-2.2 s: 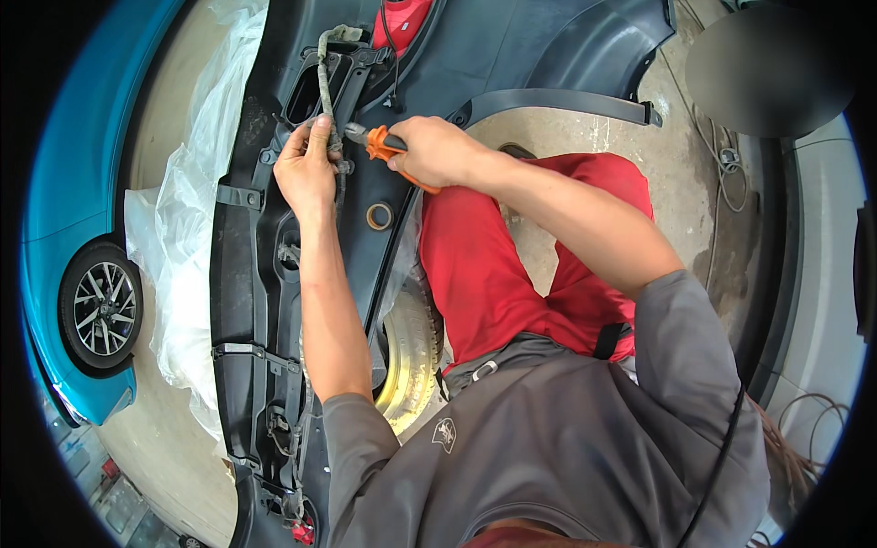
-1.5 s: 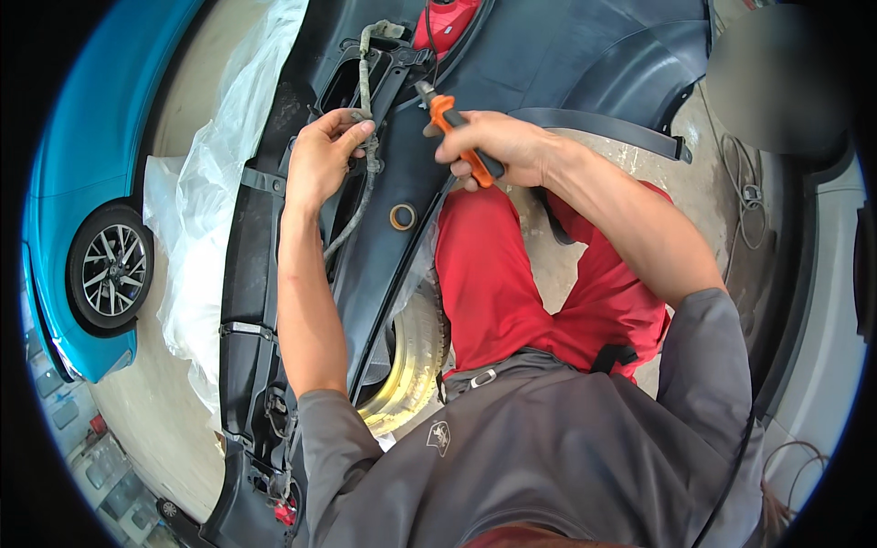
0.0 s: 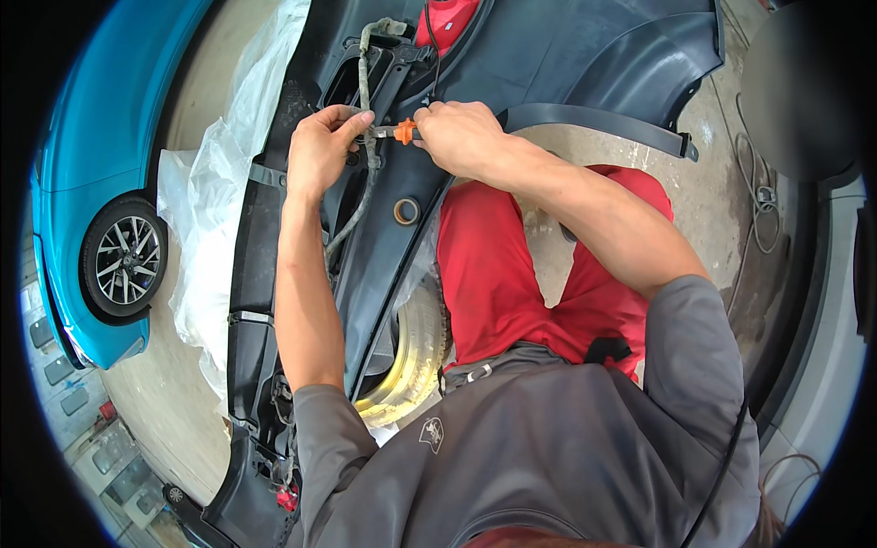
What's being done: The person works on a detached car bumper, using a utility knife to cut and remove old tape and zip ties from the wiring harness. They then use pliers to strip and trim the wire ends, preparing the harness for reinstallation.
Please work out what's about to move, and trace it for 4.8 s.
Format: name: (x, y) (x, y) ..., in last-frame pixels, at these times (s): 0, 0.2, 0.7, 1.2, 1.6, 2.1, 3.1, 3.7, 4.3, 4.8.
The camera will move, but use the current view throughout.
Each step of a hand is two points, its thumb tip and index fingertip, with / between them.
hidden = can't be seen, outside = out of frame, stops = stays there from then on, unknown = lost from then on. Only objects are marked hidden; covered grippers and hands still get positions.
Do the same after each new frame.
orange-handled cutting pliers: (407, 132) (404, 135) (383, 142) (382, 146) (389, 150) (462, 72) (493, 63) (473, 85) (454, 85) (483, 72)
thin black lamp wire: (436, 55) (436, 55) (436, 55) (436, 55) (436, 55) (440, 53) (449, 49) (440, 37) (428, 32) (437, 23)
small wire connector: (429, 99) (429, 99) (429, 99) (429, 99) (429, 99) (431, 99) (434, 99) (419, 81) (406, 73) (504, 185)
gray taped wiring harness: (371, 148) (370, 149) (352, 127) (373, 136) stops
left hand: (371, 114)/(365, 122) (368, 115)/(362, 122) (352, 110)/(343, 112) (383, 63)/(373, 55) (701, 241)/(755, 190) (430, 119)/(426, 95) (443, 102)/(433, 96) (431, 88)/(414, 81) (418, 82)/(402, 72) (507, 197)/(500, 180)
right hand: (422, 141)/(428, 124) (414, 148)/(429, 128) (400, 167)/(410, 160) (388, 168)/(404, 164) (415, 178)/(417, 176) (436, 88)/(439, 107) (505, 87)/(505, 78) (494, 104)/(487, 86) (460, 110)/(472, 93) (476, 97)/(484, 99)

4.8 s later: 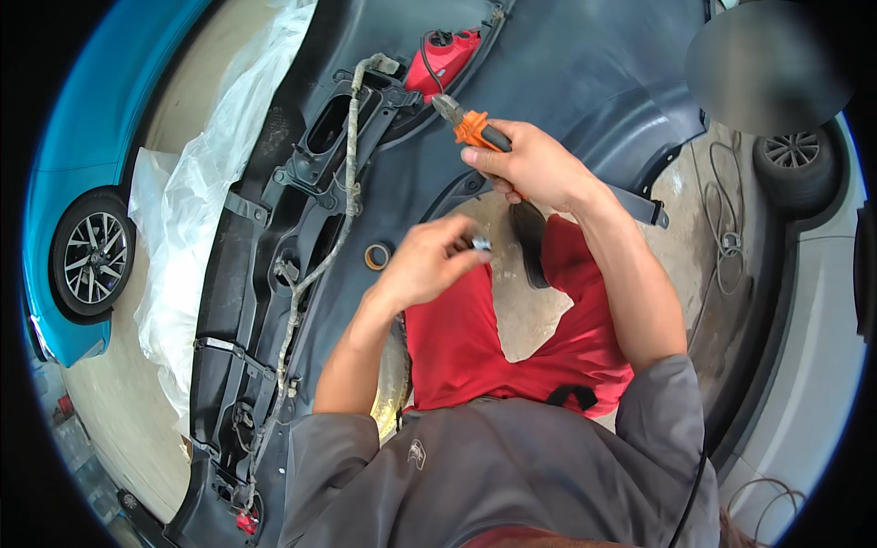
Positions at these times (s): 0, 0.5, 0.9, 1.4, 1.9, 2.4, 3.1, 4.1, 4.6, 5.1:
orange-handled cutting pliers: (473, 129) (471, 125) (475, 120) (484, 118) (491, 91) (486, 89) (479, 91) stops
thin black lamp wire: (433, 75) (433, 75) (438, 65) (430, 58) (434, 63) (436, 56) (437, 56) (432, 56) stops
small wire connector: (480, 244) (516, 279) hidden hidden hidden hidden hidden hidden hidden hidden
left hand: (481, 254)/(475, 236) (458, 217)/(461, 191) (436, 97)/(445, 79) (445, 92)/(444, 79) (440, 78)/(434, 70) (443, 77)/(440, 70) (434, 69)/(439, 69) (434, 72)/(420, 54) (441, 72)/(441, 70) (440, 76)/(435, 70)
right hand: (463, 155)/(469, 156) (461, 158)/(474, 158) (462, 151)/(470, 161) (474, 137)/(472, 145) (491, 115)/(499, 89) (491, 112)/(498, 81) (479, 111)/(493, 90) (476, 107)/(491, 94) (487, 107)/(496, 75) (488, 109)/(495, 78)

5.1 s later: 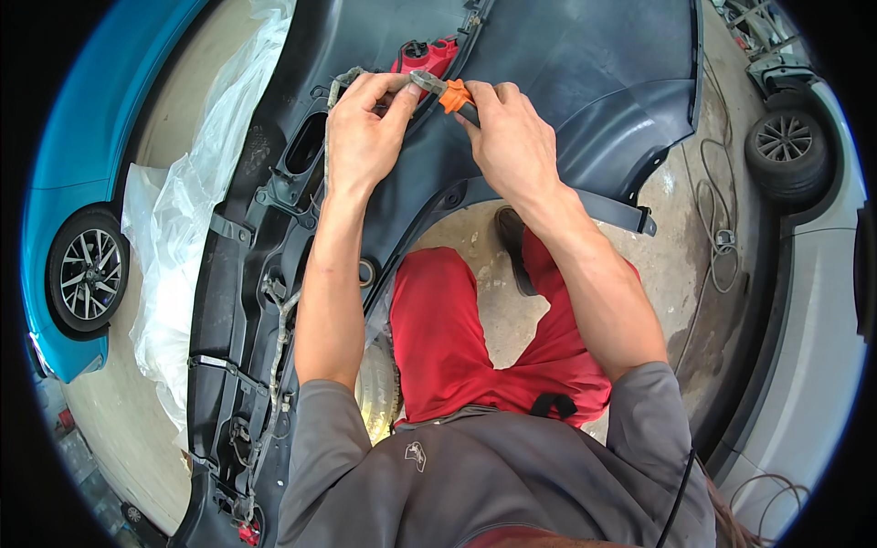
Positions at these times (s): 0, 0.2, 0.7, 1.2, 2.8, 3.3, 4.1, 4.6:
left hand: (414, 89)/(410, 83) (414, 86)/(412, 81) (418, 86)/(419, 80) (413, 88)/(412, 80) (433, 70)/(425, 88) (420, 68)/(416, 82) (409, 69)/(416, 76) (392, 58)/(396, 76)
right hand: (465, 120)/(472, 88) (467, 120)/(474, 89) (466, 115)/(471, 81) (462, 119)/(469, 88) (434, 133)/(434, 118) (441, 115)/(458, 113) (424, 124)/(428, 124) (424, 118)/(427, 123)

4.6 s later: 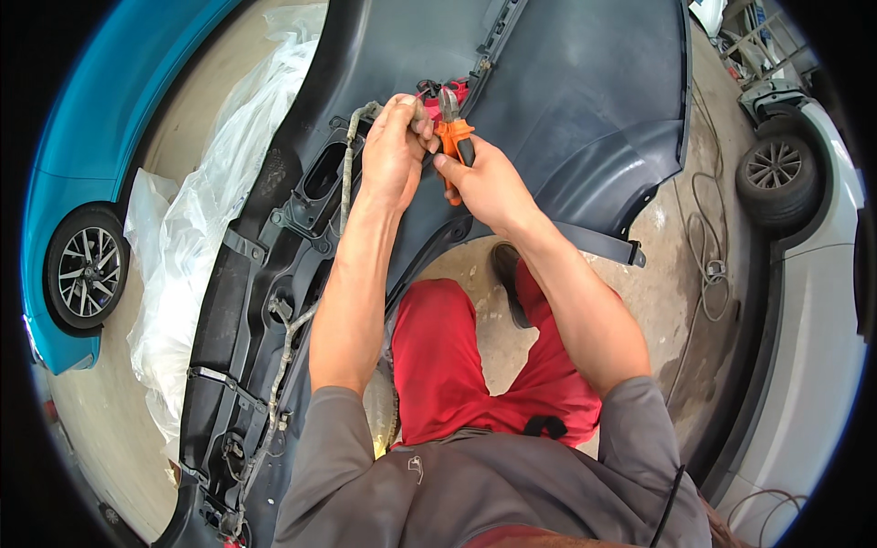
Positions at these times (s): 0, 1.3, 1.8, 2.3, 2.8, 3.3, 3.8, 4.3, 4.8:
orange-handled cutting pliers: (455, 137) (458, 144) (452, 149) (441, 147) (438, 154) (448, 145) (443, 150) (449, 151) (437, 147)
thin black lamp wire: (421, 95) (423, 104) (424, 106) (424, 103) (422, 108) (390, 100) (418, 103) stops
left hand: (410, 98)/(414, 115) (424, 114)/(430, 130) (422, 118)/(429, 130) (416, 111)/(417, 126) (411, 114)/(414, 130) (374, 103)/(376, 123) (405, 113)/(406, 128) (416, 119)/(415, 133) (407, 106)/(408, 125)
right hand: (436, 156)/(437, 161) (457, 165)/(466, 147) (443, 168)/(455, 154) (423, 177)/(421, 167) (417, 178)/(416, 162) (417, 156)/(419, 160) (434, 167)/(448, 157) (436, 164)/(452, 156) (420, 174)/(415, 161)

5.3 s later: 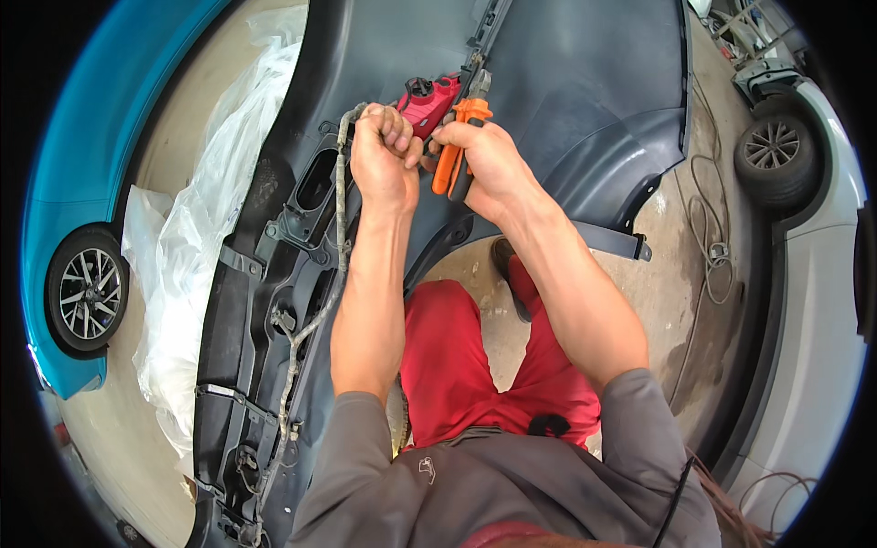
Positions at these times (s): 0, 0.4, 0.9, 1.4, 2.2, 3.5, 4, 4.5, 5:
orange-handled cutting pliers: (470, 118) (470, 148) (494, 223) (481, 140) (493, 130) (516, 132) (476, 147) (485, 137) (473, 141)
thin black lamp wire: (399, 104) (397, 104) (407, 104) (412, 108) (411, 106) (402, 135) (403, 130) (410, 106) (414, 105)
left hand: (378, 110)/(381, 130) (377, 113)/(381, 129) (424, 133)/(433, 131) (430, 146)/(431, 134) (435, 145)/(429, 136) (417, 201)/(409, 192) (375, 151)/(381, 148) (435, 122)/(428, 106) (429, 125)/(430, 112)
right hand: (435, 135)/(438, 134) (444, 174)/(448, 165) (474, 247)/(465, 218) (440, 143)/(455, 113) (452, 138)/(465, 125) (498, 109)/(489, 118) (463, 167)/(465, 147) (483, 159)/(486, 122) (480, 162)/(482, 120)

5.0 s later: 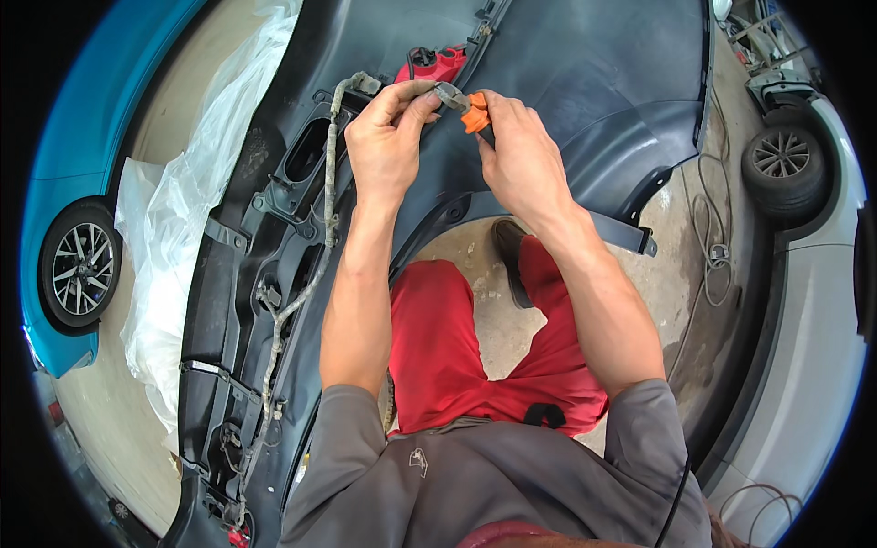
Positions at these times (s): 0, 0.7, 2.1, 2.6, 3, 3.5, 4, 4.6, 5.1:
orange-handled cutting pliers: (476, 115) (472, 113) (426, 113) (428, 120) (492, 94) (444, 239) (429, 283) (426, 223) (394, 200)
thin black lamp wire: (414, 73) (413, 75) (410, 70) (408, 73) (411, 81) (404, 102) stops
left hand: (430, 95)/(431, 82) (429, 100)/(432, 88) (402, 66)/(407, 82) (385, 71)/(393, 88) (370, 73)/(387, 92) (393, 99)/(395, 84) unknown
right hand: (482, 138)/(487, 94) (489, 130)/(489, 110) (414, 151)/(408, 129) (413, 148)/(405, 135) (453, 97)/(451, 96) (441, 266)/(443, 247) (448, 305)/(452, 283) (443, 245)/(441, 225) (417, 210)/(406, 191)

